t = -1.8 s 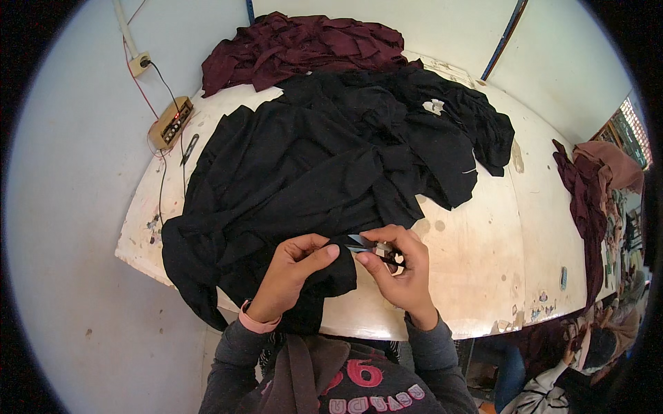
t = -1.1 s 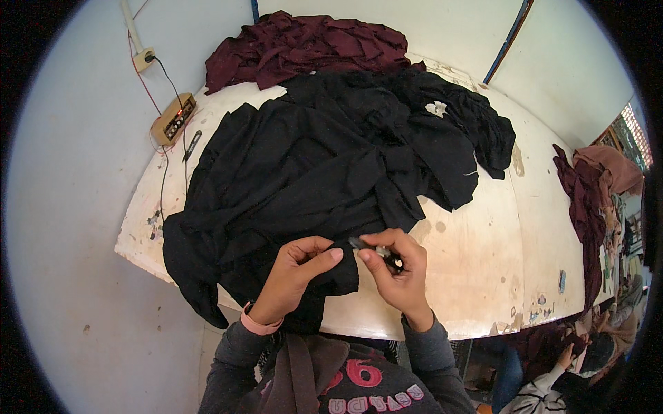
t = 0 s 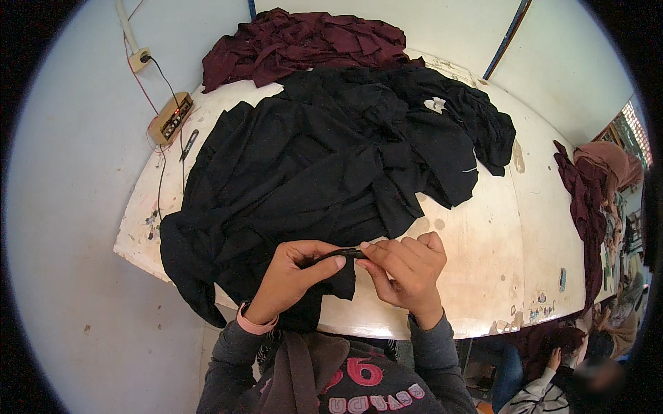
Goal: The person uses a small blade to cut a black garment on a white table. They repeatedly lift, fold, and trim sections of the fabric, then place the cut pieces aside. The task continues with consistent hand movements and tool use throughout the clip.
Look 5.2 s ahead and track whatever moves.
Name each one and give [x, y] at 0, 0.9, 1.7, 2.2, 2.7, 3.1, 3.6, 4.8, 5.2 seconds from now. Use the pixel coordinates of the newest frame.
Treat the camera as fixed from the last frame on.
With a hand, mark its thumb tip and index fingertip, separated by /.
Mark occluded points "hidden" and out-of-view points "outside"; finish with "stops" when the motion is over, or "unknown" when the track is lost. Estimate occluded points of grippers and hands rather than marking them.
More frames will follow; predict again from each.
black shirt with white flower: [290, 189] [275, 203] [271, 209] [298, 208] [288, 204] [285, 193] [287, 194] [299, 202] [283, 188]
small black thread snips: [360, 254] [345, 255] [359, 257] [500, 239] [439, 222] [357, 258] [352, 258] [409, 242] [381, 249]
left hand: [341, 260]/[346, 252] [214, 166]/[199, 155] [151, 155]/[172, 155] [280, 243]/[258, 247] [294, 232]/[283, 235] [305, 247]/[294, 256] [309, 252]/[296, 253] [199, 175]/[185, 157] [327, 222]/[317, 230]
right hand: [360, 261]/[365, 247] [321, 263]/[325, 259] [348, 266]/[347, 258] [483, 233]/[484, 239] [418, 220]/[429, 207] [348, 268]/[352, 246] [355, 266]/[353, 243] [388, 241]/[393, 244] [354, 253]/[360, 250]

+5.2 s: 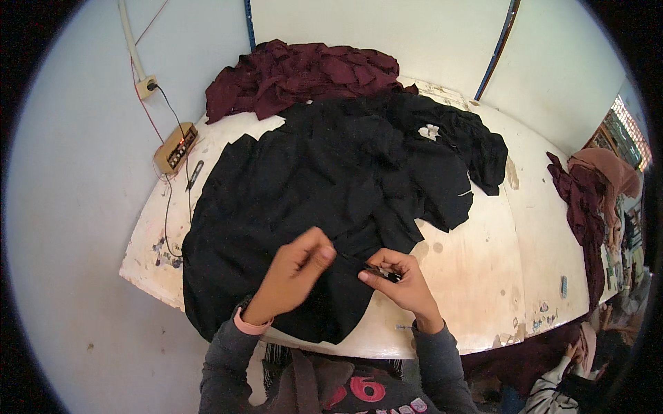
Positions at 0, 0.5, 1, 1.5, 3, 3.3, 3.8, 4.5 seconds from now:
black shirt with white flower: [290, 219] [286, 210] [254, 233] [250, 244] [279, 228] [280, 224] [280, 231] [299, 185]
small black thread snips: [383, 273] [355, 261] [376, 239] [353, 221] [335, 275] [334, 271] [448, 250] [427, 178]
left hand: [333, 251]/[323, 258] [271, 231]/[279, 243] [74, 230]/[83, 214] [95, 280]/[87, 257] [326, 286]/[292, 282] [329, 284]/[296, 280] [298, 301]/[283, 276] [244, 94]/[224, 39]
right hand: [358, 279]/[364, 275] [328, 274]/[345, 258] [350, 235]/[356, 233] [330, 224]/[334, 223] [348, 281]/[340, 262] [349, 277]/[341, 258] [420, 242]/[420, 232] [422, 182]/[425, 159]

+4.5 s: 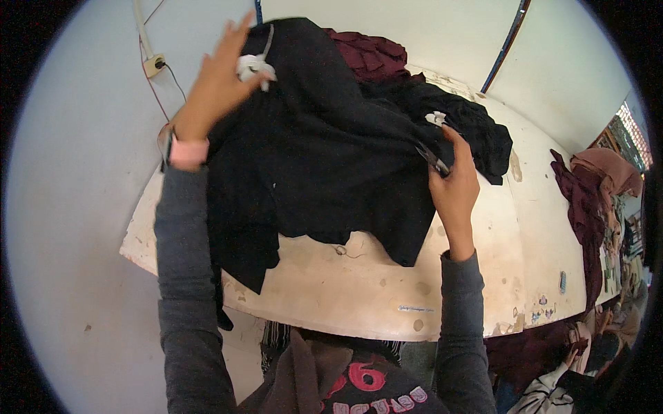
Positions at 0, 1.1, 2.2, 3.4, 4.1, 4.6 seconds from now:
black shirt with white flower: [311, 160] [310, 191] [301, 195] [310, 201] [310, 209] [310, 207]
small black thread snips: [435, 160] [516, 258] [330, 260] [354, 279] [361, 293] [352, 285]
left hand: [260, 71]/[245, 17] [280, 226]/[292, 225] [275, 244]/[287, 252] [298, 262]/[309, 273] [314, 273]/[325, 281] [311, 274]/[322, 284]
right hand: [430, 164]/[433, 142] [507, 256]/[508, 251] [333, 269]/[331, 255] [353, 286]/[353, 269] [360, 293]/[360, 274] [353, 293]/[354, 279]

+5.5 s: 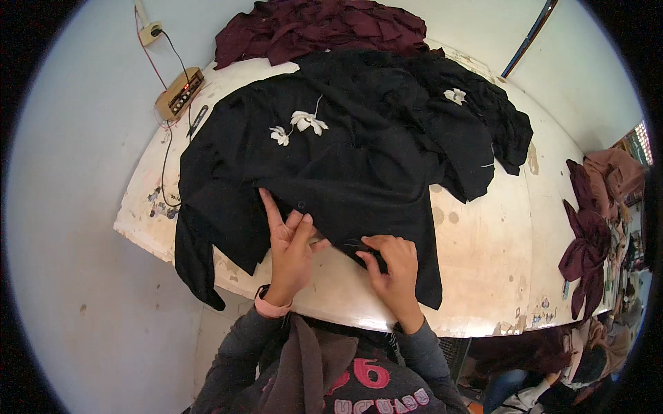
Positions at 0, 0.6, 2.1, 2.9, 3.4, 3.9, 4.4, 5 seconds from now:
small black thread snips: [365, 247] [373, 230] [388, 262] [354, 265] [362, 270] [364, 268] [391, 292] [426, 238]
left hand: [307, 218]/[264, 191] [311, 208]/[275, 176] [278, 169]/[274, 167] [281, 172]/[273, 162] [279, 181]/[254, 158] [280, 184]/[256, 160] [305, 211]/[288, 170] [384, 239]/[379, 227]
right hand: [364, 254]/[368, 240] [354, 234]/[358, 222] [389, 266]/[389, 253] [360, 268]/[357, 261] [367, 274]/[367, 266] [369, 272]/[368, 264] [377, 288]/[380, 278] [392, 225]/[391, 223]

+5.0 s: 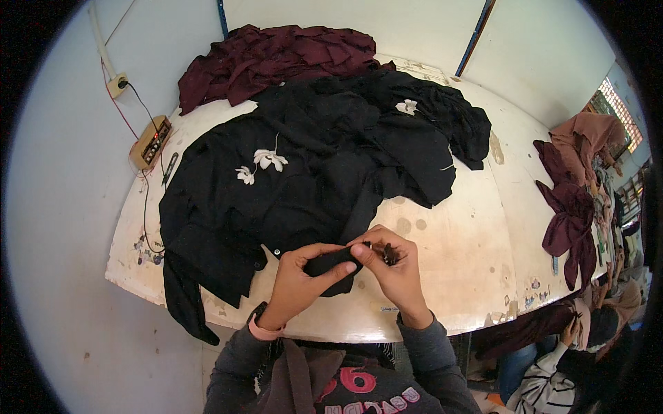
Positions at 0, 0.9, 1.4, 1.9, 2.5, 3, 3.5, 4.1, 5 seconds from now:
black shirt with white flower: [271, 202] [269, 201] [269, 202] [269, 202] [262, 203] [306, 275] [303, 237] [301, 231] [297, 229]
small black thread snips: [387, 254] [366, 253] [359, 248] [368, 253] [413, 272] [475, 233] [510, 206] [366, 270] [311, 259]
left hand: [348, 262]/[343, 251] [310, 262]/[325, 235] [331, 253]/[335, 246] [323, 264]/[330, 238] [327, 270]/[337, 249] [206, 333]/[218, 306] [273, 184]/[268, 155] [323, 290]/[292, 257] [285, 257]/[279, 257]
right hand: [353, 248]/[351, 246] [360, 255]/[367, 248] [354, 251]/[363, 240] [358, 254]/[367, 244] [400, 273]/[399, 253] [600, 274]/[604, 270] [497, 204]/[510, 194] [348, 272]/[353, 265] [305, 265]/[313, 256]

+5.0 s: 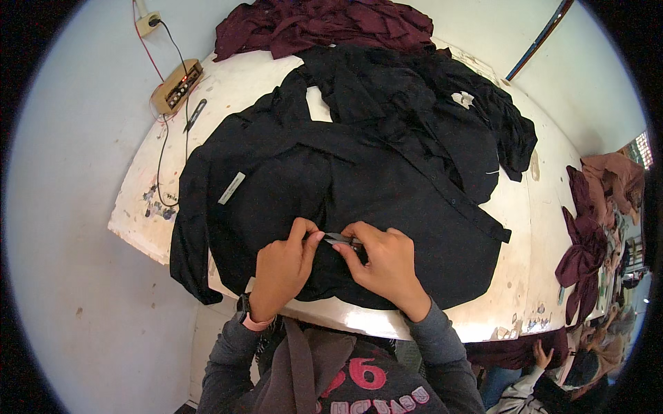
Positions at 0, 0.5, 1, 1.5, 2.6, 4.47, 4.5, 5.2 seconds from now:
black shirt with white flower: [337, 205] [328, 208] [330, 204] [324, 212] [339, 197] [348, 197] [355, 197] [383, 206]
small black thread snips: [345, 241] [350, 242] [340, 233] [370, 252] [380, 226] [509, 228] [539, 225] hidden
left hand: [316, 234]/[309, 232] [287, 242]/[287, 247] [150, 317]/[151, 315] [212, 272]/[196, 255] [339, 248]/[346, 214] [286, 219]/[269, 174] [270, 214]/[254, 169] [226, 141]/[234, 121]
right hand: [338, 246]/[348, 239] [342, 247]/[352, 235] [342, 246]/[324, 225] [367, 249]/[357, 243] [362, 233]/[380, 227] [477, 225]/[476, 209] [517, 216]/[521, 202] [568, 174]/[570, 170]

